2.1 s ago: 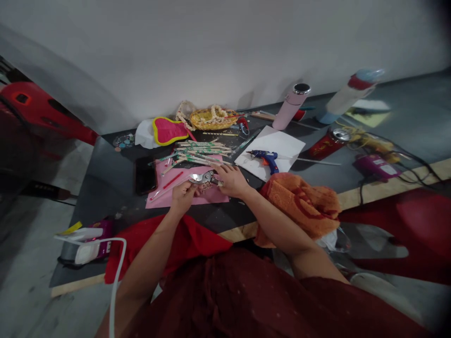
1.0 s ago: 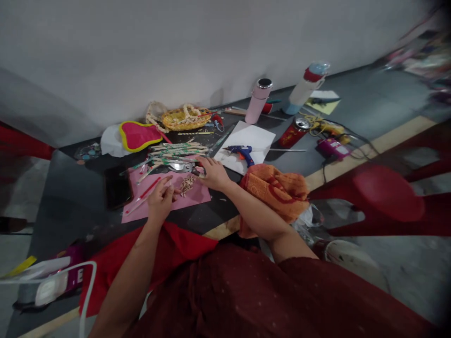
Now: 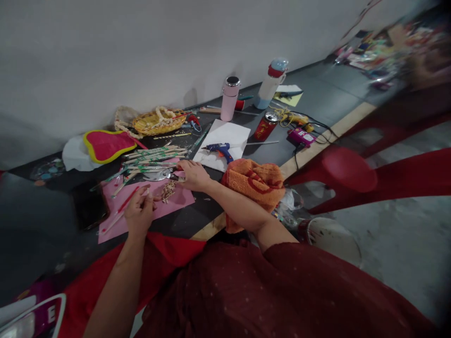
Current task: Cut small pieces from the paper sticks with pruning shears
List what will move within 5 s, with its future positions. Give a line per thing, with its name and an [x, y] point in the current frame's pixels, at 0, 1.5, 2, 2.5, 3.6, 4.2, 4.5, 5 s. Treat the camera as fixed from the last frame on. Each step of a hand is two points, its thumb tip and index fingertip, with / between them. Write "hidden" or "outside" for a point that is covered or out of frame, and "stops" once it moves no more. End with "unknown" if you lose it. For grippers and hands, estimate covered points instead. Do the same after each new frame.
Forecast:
pruning shears: [171, 175] [179, 163] [179, 161] [186, 166] [180, 171] stops
short pale stick piece: [147, 192] [134, 196] [138, 195] [147, 197] [154, 199] [161, 199] stops
left hand: [152, 195]/[149, 185] [142, 194]/[136, 186] [142, 194]/[142, 189] [149, 197]/[151, 193] [154, 201]/[156, 195] [160, 203]/[164, 197] stops
right hand: [173, 182]/[177, 167] [177, 172]/[183, 170] [182, 169]/[183, 162] [185, 172]/[189, 164] [176, 178]/[175, 179] [165, 198]/[163, 197] [165, 198]/[163, 196] [163, 201]/[162, 194]

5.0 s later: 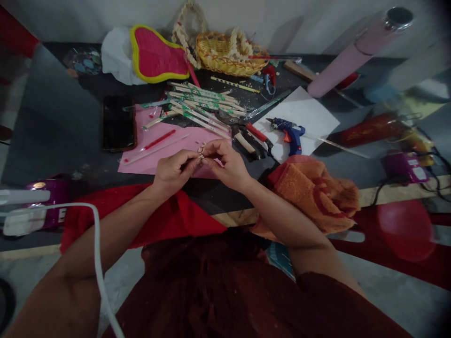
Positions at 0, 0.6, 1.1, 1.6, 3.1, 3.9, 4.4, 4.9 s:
short pale stick piece: [201, 157] [202, 157] [202, 159] [201, 157] [201, 156] [201, 157] [198, 156] [187, 148]
left hand: [199, 161]/[201, 157] [199, 162]/[201, 158] [202, 165]/[203, 161] [200, 161]/[202, 158] [200, 162]/[201, 157] [200, 162]/[200, 158] [198, 159]/[198, 156] [189, 150]/[189, 148]
right hand: [204, 161]/[205, 151] [206, 160]/[203, 160] [207, 160]/[204, 161] [204, 161]/[202, 161] [203, 160]/[202, 161] [204, 161]/[202, 162] [217, 148]/[214, 147] [237, 142]/[244, 140]

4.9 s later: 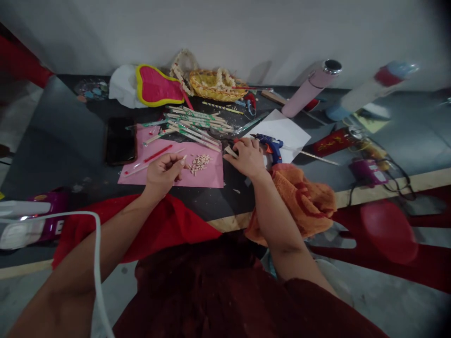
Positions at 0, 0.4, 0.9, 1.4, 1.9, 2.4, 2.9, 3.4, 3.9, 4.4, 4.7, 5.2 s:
pruning shears: [229, 146] [237, 126] [227, 140] [202, 154] [201, 157] [202, 157] stops
short pale stick piece: [183, 160] [183, 158] [179, 153] [174, 152] [177, 156] [178, 158] stops
left hand: [185, 161]/[185, 160] [185, 160]/[185, 160] [182, 154]/[180, 156] [178, 152]/[177, 151] [183, 157]/[183, 160] [185, 158]/[182, 161] [182, 160]/[183, 168] stops
right hand: [227, 154]/[233, 152] [238, 136]/[242, 140] [224, 160]/[218, 140] [221, 173]/[207, 159] [216, 171]/[205, 159] [209, 170]/[206, 149] [211, 170]/[205, 151] [210, 171]/[203, 151] [213, 170]/[204, 148] [209, 172]/[204, 153] [212, 170]/[205, 148] [210, 170]/[204, 152]

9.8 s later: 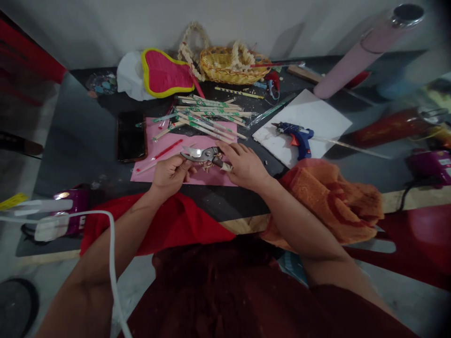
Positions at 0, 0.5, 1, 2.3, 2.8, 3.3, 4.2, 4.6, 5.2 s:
short pale stick piece: [187, 160] [186, 159] [187, 161] [184, 152] [188, 157] [187, 157] [188, 157] [189, 156] [182, 148]
left hand: [193, 161]/[193, 171] [191, 161]/[192, 173] [194, 162]/[195, 175] [190, 155]/[193, 156] [193, 158]/[193, 163] [192, 157]/[193, 164] [194, 158]/[195, 166] [194, 158]/[194, 165] [186, 152]/[192, 155]
right hand: [228, 167]/[217, 143] [222, 166]/[215, 147] [227, 167]/[216, 143] [226, 165]/[220, 156] [224, 167]/[217, 157] [223, 167]/[217, 157] [223, 168]/[218, 160] [228, 164]/[221, 163] [228, 165]/[220, 152]

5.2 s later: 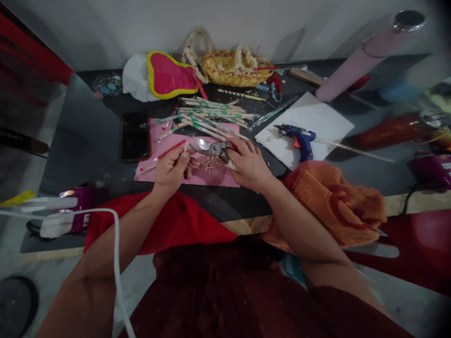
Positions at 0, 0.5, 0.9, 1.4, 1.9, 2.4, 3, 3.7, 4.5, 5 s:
pruning shears: [218, 148] [215, 154] [214, 154] [215, 156] [215, 155] [215, 157] [214, 155] [215, 157] [241, 132] [247, 128]
short pale stick piece: [186, 148] [191, 158] [191, 158] [191, 159] [191, 158] [192, 162] [191, 160] [191, 160] [195, 155] [200, 159]
left hand: [190, 152]/[195, 155] [200, 159]/[199, 167] [199, 159]/[201, 170] [198, 160]/[199, 172] [198, 160]/[199, 167] [199, 163]/[199, 172] [199, 161]/[199, 171] [198, 162]/[199, 174] [199, 161]/[196, 158] [200, 163]/[202, 165]
right hand: [230, 166]/[222, 153] [226, 169]/[220, 158] [228, 170]/[220, 160] [223, 169]/[220, 145] [226, 167]/[221, 146] [228, 168]/[219, 145] [229, 168]/[220, 144] [227, 167]/[220, 147] [239, 148]/[248, 127] [245, 140]/[251, 135]

